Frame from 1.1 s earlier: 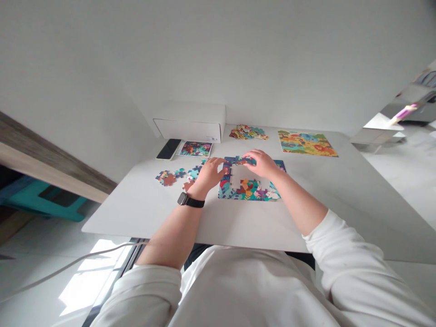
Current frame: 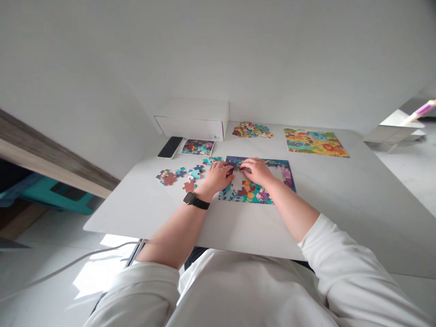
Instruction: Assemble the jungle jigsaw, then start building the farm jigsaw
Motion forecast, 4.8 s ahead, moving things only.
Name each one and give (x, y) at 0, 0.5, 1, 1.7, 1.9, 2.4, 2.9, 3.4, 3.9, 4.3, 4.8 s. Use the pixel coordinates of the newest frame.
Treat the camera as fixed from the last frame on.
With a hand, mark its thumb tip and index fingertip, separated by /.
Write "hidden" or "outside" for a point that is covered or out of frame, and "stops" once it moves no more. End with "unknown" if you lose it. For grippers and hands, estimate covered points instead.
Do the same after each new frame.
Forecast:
purple and yellow jigsaw piece: (166, 173) (166, 173) (166, 173) (168, 169) (169, 168) (170, 165) (219, 157) (251, 165) (252, 168) (255, 167) (272, 155)
left hand: (232, 175)/(233, 168) (233, 176)/(234, 168) (234, 175)/(236, 172) (180, 166)/(176, 156) (168, 177)/(161, 166) (174, 170)/(172, 165) (220, 148)/(218, 149) (248, 161)/(243, 165) (249, 164)/(248, 167) (246, 163)/(245, 160) (237, 160)/(236, 151)
right hand: (243, 171)/(238, 169) (244, 172)/(239, 171) (244, 176)/(238, 172) (288, 173)/(283, 169) (284, 175)/(279, 171) (281, 176)/(275, 175) (276, 169)/(271, 165) (263, 170)/(259, 162) (258, 180)/(252, 171) (261, 174)/(258, 171) (276, 162)/(273, 157)

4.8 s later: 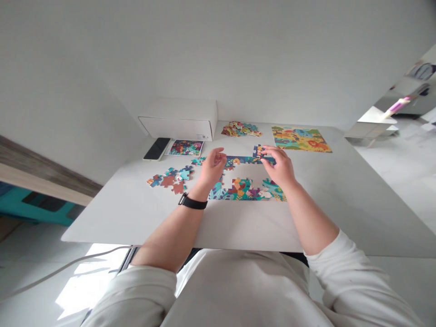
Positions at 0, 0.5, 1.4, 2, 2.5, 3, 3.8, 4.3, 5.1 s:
purple and yellow jigsaw piece: (259, 153) (252, 160) (248, 168) stops
blue and orange jigsaw piece: (153, 181) (153, 181) (153, 181) (153, 181) (153, 181) (153, 181) (154, 180) (154, 179) (202, 158)
left hand: (226, 159)/(224, 150) (238, 173)/(241, 164) (247, 184)/(248, 172) (248, 184)/(248, 171) (247, 182)/(250, 171) (240, 173)/(244, 177) (176, 150)/(177, 147) (154, 185)/(156, 178) (195, 154)/(191, 156)
right hand: (263, 159)/(260, 155) (254, 164)/(249, 160) (251, 170)/(246, 167) (251, 170)/(246, 168) (251, 173)/(245, 171) (248, 180)/(243, 179) (254, 183)/(247, 183) stops

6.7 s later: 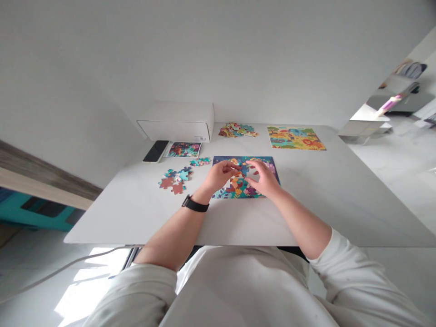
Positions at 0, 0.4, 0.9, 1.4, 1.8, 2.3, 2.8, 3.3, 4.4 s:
blue and orange jigsaw piece: (244, 169) (237, 169) (235, 173) stops
left hand: (238, 171)/(238, 169) (230, 169)/(231, 167) (229, 174)/(231, 170) (228, 176)/(231, 169) (229, 177)/(233, 172) (228, 174)/(233, 173) (222, 179)/(233, 178) (224, 173)/(230, 170) unknown
right hand: (246, 177)/(244, 164) (242, 173)/(236, 169) (242, 177)/(235, 173) (241, 178)/(234, 174) (242, 177)/(235, 173) (243, 176)/(235, 173) (244, 181)/(235, 180) stops

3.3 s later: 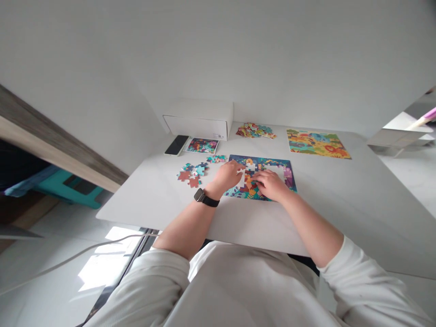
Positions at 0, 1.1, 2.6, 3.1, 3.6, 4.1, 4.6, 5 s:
light turquoise jigsaw piece: (200, 170) hidden (271, 169) (271, 173) (268, 179) (268, 182) stops
right hand: (258, 183)/(249, 181) (256, 183)/(249, 182) (272, 167)/(272, 167) (268, 175)/(271, 173) (269, 182)/(269, 180) (269, 183)/(270, 181) (272, 186)/(271, 180) (273, 188)/(271, 181)

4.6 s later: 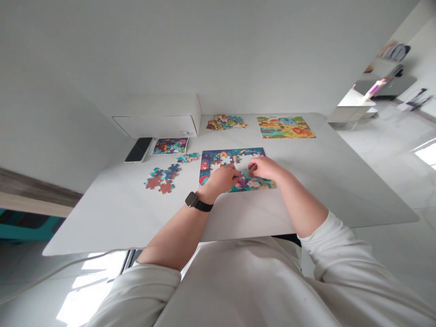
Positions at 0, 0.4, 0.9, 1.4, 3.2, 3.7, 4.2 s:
left hand: (239, 178)/(242, 178) (242, 180)/(245, 180) (243, 182)/(247, 183) (246, 186)/(251, 182) (157, 184)/(155, 182) (168, 190)/(165, 191) (168, 181)/(168, 181)

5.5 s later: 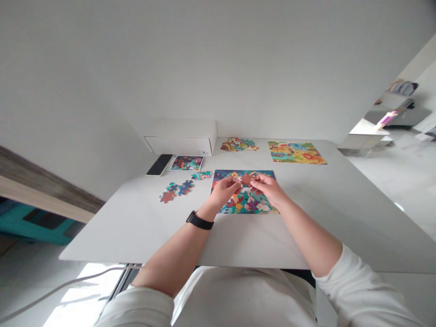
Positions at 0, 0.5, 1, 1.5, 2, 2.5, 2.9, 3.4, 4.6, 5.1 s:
reddish-brown jigsaw piece: (247, 180) (246, 179) (245, 180) (228, 180) (233, 187) (236, 188) (240, 188) (239, 187) (243, 184) (230, 183)
left hand: (244, 182)/(239, 187) (243, 183)/(238, 187) (242, 180)/(236, 185) (223, 179)/(220, 184) (226, 185)/(225, 189) (231, 186)/(228, 191) (236, 185)/(232, 191) (236, 184)/(232, 190) (216, 173)/(217, 172) (213, 181)/(219, 178)
right hand: (249, 182)/(252, 183) (248, 184)/(248, 181) (247, 185)/(249, 181) (249, 183)/(249, 181) (244, 193)/(242, 184) (243, 193)/(240, 185) (245, 194)/(242, 186) (246, 194)/(241, 187) (249, 190)/(243, 185) (238, 187)/(232, 183)

